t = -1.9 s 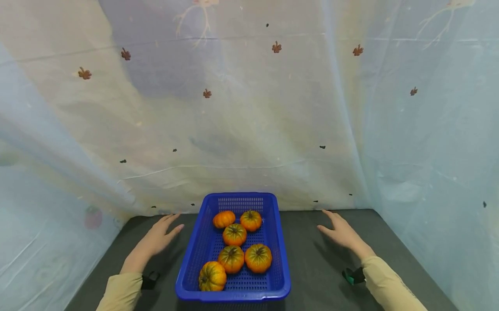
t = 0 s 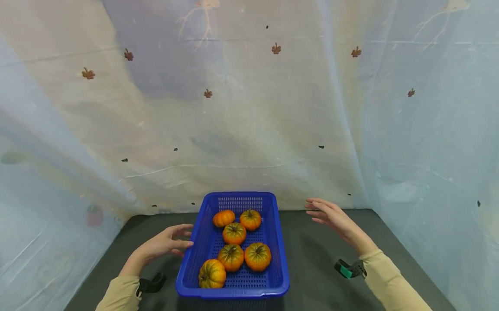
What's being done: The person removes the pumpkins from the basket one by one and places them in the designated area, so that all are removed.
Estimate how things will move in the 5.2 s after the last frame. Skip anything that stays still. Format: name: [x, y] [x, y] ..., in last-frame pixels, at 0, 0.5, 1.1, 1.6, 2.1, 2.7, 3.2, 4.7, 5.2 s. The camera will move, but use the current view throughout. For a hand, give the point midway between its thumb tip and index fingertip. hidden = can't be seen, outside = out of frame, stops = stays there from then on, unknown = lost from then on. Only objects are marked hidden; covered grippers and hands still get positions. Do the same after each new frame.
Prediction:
right hand: [307, 202] [290, 199] [273, 203] [259, 209] [246, 216] [239, 228] [240, 234] [248, 253] [245, 255]

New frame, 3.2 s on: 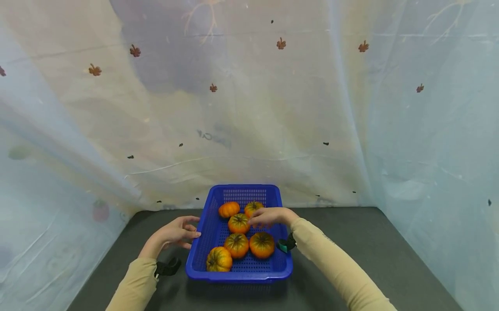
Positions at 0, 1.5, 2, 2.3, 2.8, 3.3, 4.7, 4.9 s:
orange pumpkin with green top: [262, 245] [261, 249] [260, 249] [260, 251] [258, 242] [264, 227] [305, 212] [308, 215]
right hand: [246, 225] [254, 243] [251, 245] [252, 248] [250, 237] [256, 222] [301, 206] [305, 208]

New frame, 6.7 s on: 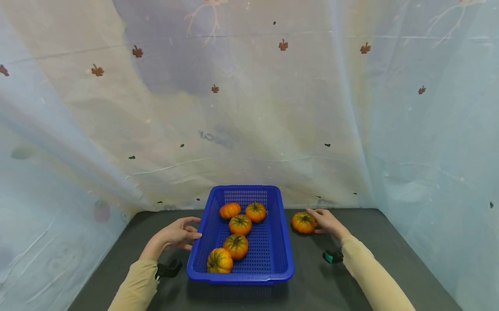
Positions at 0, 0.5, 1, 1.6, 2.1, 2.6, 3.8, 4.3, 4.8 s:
right hand: [306, 213] [314, 202] [299, 196] [275, 199] [259, 209] [242, 226] [218, 253] [214, 258] [214, 261]

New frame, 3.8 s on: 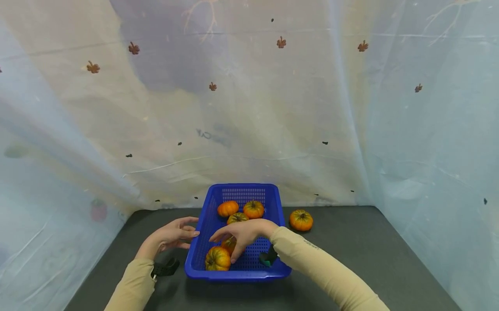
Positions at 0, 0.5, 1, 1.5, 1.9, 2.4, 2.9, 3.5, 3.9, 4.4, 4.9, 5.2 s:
yellow-orange pumpkin: [218, 259] [218, 259] [218, 259] [218, 259] [217, 260] [219, 260] [221, 254] [234, 233] [247, 222] [272, 211] [297, 207] [305, 210]
right hand: [216, 251] [212, 256] [212, 260] [212, 262] [212, 263] [214, 263] [216, 253] [230, 233] [244, 221] [268, 210] [294, 206] [303, 208]

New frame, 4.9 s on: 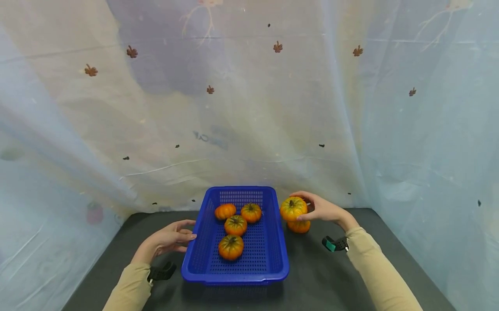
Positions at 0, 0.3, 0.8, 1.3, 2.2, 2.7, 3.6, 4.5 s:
yellow-orange pumpkin: [294, 209] [302, 212] [317, 213] [325, 215] [324, 222] stops
right hand: [291, 208] [300, 210] [314, 212] [324, 214] [323, 221] [320, 221] [325, 220] [317, 204]

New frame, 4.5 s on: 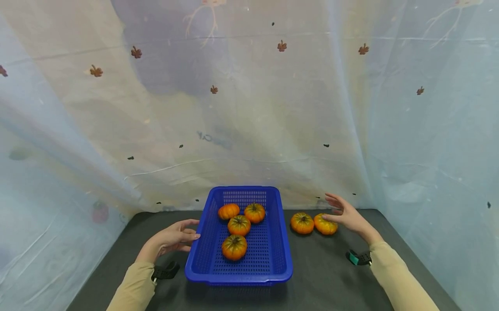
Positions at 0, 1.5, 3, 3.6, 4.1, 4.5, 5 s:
right hand: [322, 205] [278, 202] [227, 229] [226, 240] [226, 246] [228, 249] [232, 255]

